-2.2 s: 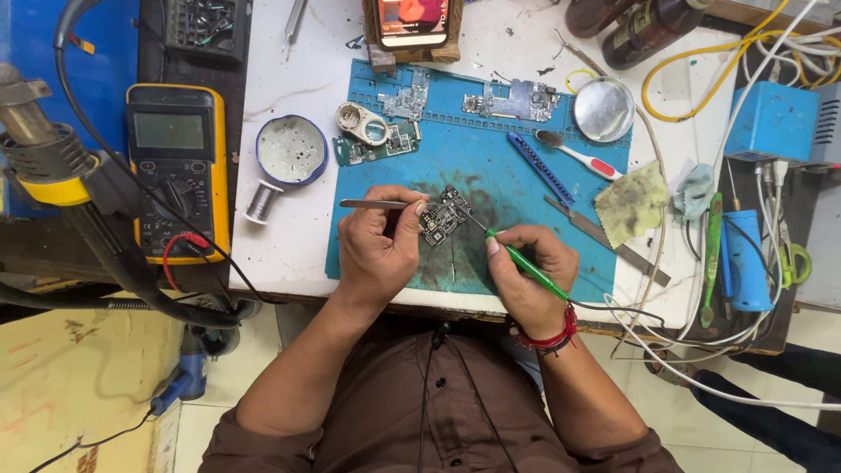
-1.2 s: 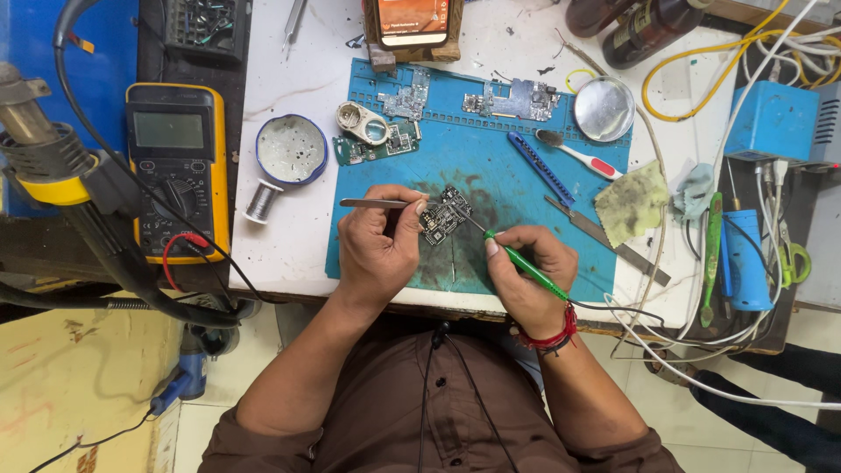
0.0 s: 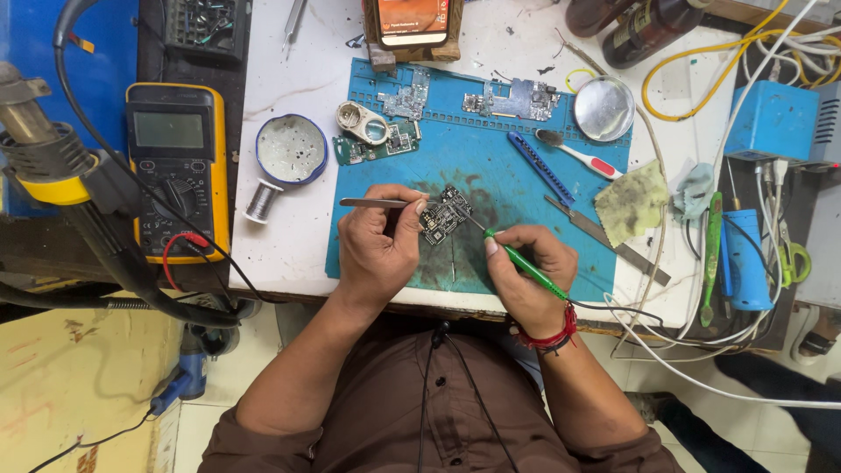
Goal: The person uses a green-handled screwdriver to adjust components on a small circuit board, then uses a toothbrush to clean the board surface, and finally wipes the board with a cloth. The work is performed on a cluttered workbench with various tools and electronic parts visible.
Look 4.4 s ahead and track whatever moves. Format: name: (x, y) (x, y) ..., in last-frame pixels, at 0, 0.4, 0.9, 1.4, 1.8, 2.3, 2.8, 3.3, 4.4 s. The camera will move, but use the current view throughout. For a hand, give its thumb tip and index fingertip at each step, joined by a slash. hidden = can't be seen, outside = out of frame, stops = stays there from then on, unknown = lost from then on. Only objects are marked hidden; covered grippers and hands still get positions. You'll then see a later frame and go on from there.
green-handled soldering iron (screwdriver-like tool): (522, 260) (533, 254) (489, 214) (492, 209) (494, 205) (514, 223) (539, 250) (529, 255) (528, 255)
metal tweezers: (386, 204) (383, 203) (360, 202) (364, 201) (364, 200) (377, 197) (395, 199) stops
small black circuit board: (444, 214) (445, 214) (447, 213) (451, 204) (447, 191) (467, 212) stops
left hand: (421, 201)/(419, 197) (419, 199)/(416, 194) (396, 197)/(388, 188) (400, 196)/(392, 187) (400, 195)/(390, 184) (412, 195)/(406, 188) (429, 198)/(424, 193) stops
right hand: (493, 243)/(499, 238) (506, 232)/(507, 216) (436, 244)/(481, 186) (444, 235)/(481, 185) (438, 232)/(482, 182) (477, 242)/(501, 204) (517, 237)/(521, 229) (507, 241)/(513, 236) (505, 239)/(511, 235)

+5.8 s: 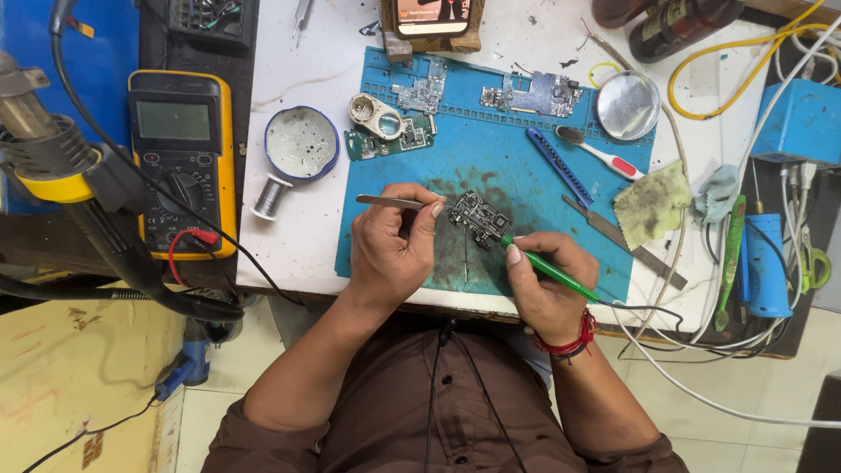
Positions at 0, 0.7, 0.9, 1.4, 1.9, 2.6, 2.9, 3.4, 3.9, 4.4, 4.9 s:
green-handled soldering iron (screwdriver-like tool): (540, 263) (542, 263) (542, 263) (543, 263) (540, 264) (540, 265) (540, 264) (549, 257) (512, 229) (509, 215) (548, 257)
small black circuit board: (478, 218) (479, 218) (479, 218) (481, 219) (480, 219) (480, 219) (479, 218) (480, 218) (474, 211) (477, 203) (479, 200)
right hand: (515, 246)/(522, 241) (517, 245)/(523, 240) (518, 246)/(524, 241) (520, 246)/(525, 241) (517, 248)/(522, 244) (515, 247)/(521, 242) (517, 246)/(522, 241) (525, 240)/(527, 225) (503, 237)/(496, 199) (480, 227)/(496, 183) (527, 242)/(532, 225)

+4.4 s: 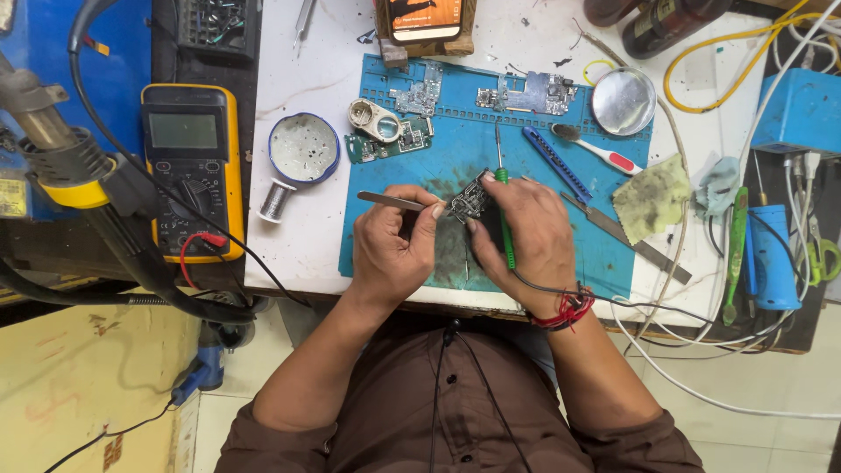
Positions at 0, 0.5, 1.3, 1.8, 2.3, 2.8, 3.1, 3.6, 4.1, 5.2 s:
green-handled soldering iron (screwdriver-like tool): (505, 210) (545, 251) (543, 262) stops
right hand: (477, 223)/(490, 179) (525, 237)/(529, 220) (520, 249)/(529, 243) stops

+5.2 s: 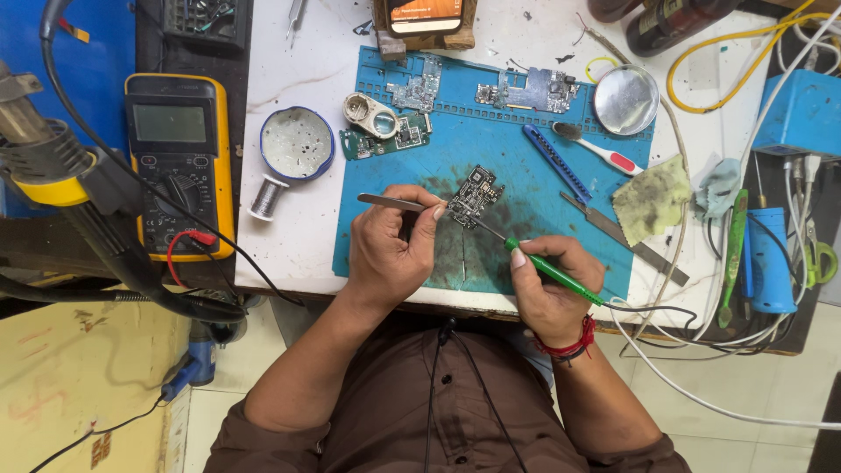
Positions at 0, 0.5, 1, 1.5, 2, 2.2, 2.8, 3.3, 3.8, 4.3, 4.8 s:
green-handled soldering iron (screwdriver-like tool): (543, 265) (541, 265) (539, 266) (550, 254) (508, 213) (520, 206) (538, 226) (543, 259) (551, 257) stops
metal tweezers: (402, 205) (402, 205) (401, 204) (403, 203) (385, 209) (387, 204) (402, 207) stops
left hand: (439, 205)/(434, 201) (438, 204)/(433, 201) (438, 206)/(433, 202) (439, 205)/(434, 201) (425, 204)/(417, 197) (424, 202)/(415, 196) (437, 207)/(431, 197) stops
right hand: (522, 251)/(528, 245) (519, 250)/(526, 245) (520, 252)/(525, 246) (525, 241)/(527, 222) (474, 230)/(491, 174) (467, 230)/(503, 177) (528, 230)/(531, 195) (523, 241)/(531, 238) (531, 239)/(539, 237) stops

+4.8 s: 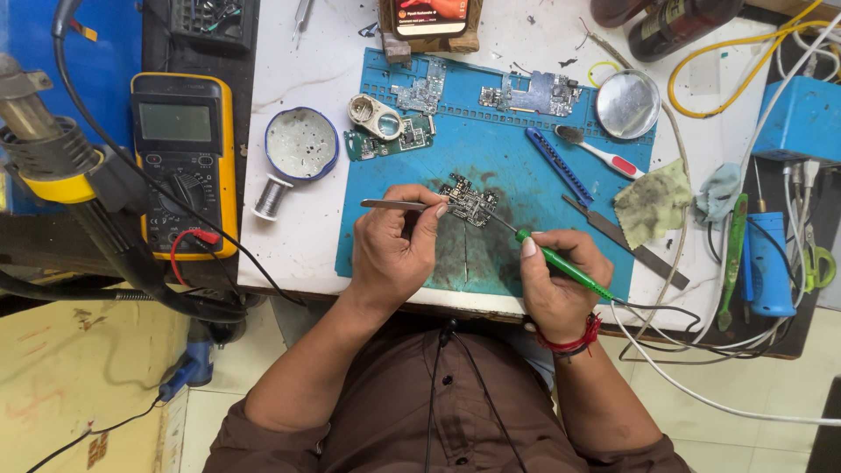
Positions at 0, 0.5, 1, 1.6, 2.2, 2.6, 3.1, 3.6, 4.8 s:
green-handled soldering iron (screwdriver-like tool): (553, 258) (555, 259) (591, 262) outside outside outside outside outside hidden
metal tweezers: (405, 205) (404, 206) (396, 199) (401, 205) (414, 195) (423, 194) (412, 198) (414, 202) (381, 183)
small black circuit board: (468, 200) (469, 201) (480, 194) (480, 194) (480, 194) (480, 194) (480, 194) (480, 194) (487, 201)
red and white toothbrush: (599, 154) (599, 154) (599, 154) (599, 154) (599, 154) (599, 154) (599, 154) (599, 154) (526, 211)
stained yellow cloth: (653, 204) (653, 204) (653, 204) (653, 204) (653, 204) (653, 204) (653, 204) (653, 204) (641, 224)
left hand: (441, 205)/(436, 200) (440, 206)/(436, 199) (436, 199)/(430, 194) (446, 206)/(440, 194) (463, 200)/(458, 189) (463, 200)/(457, 189) (458, 202)/(452, 191) (459, 204)/(451, 198) (489, 230)/(468, 169)
right hand: (533, 239)/(539, 238) (533, 239)/(540, 238) (559, 242)/(564, 239) outside outside outside outside outside (540, 230)/(521, 203)

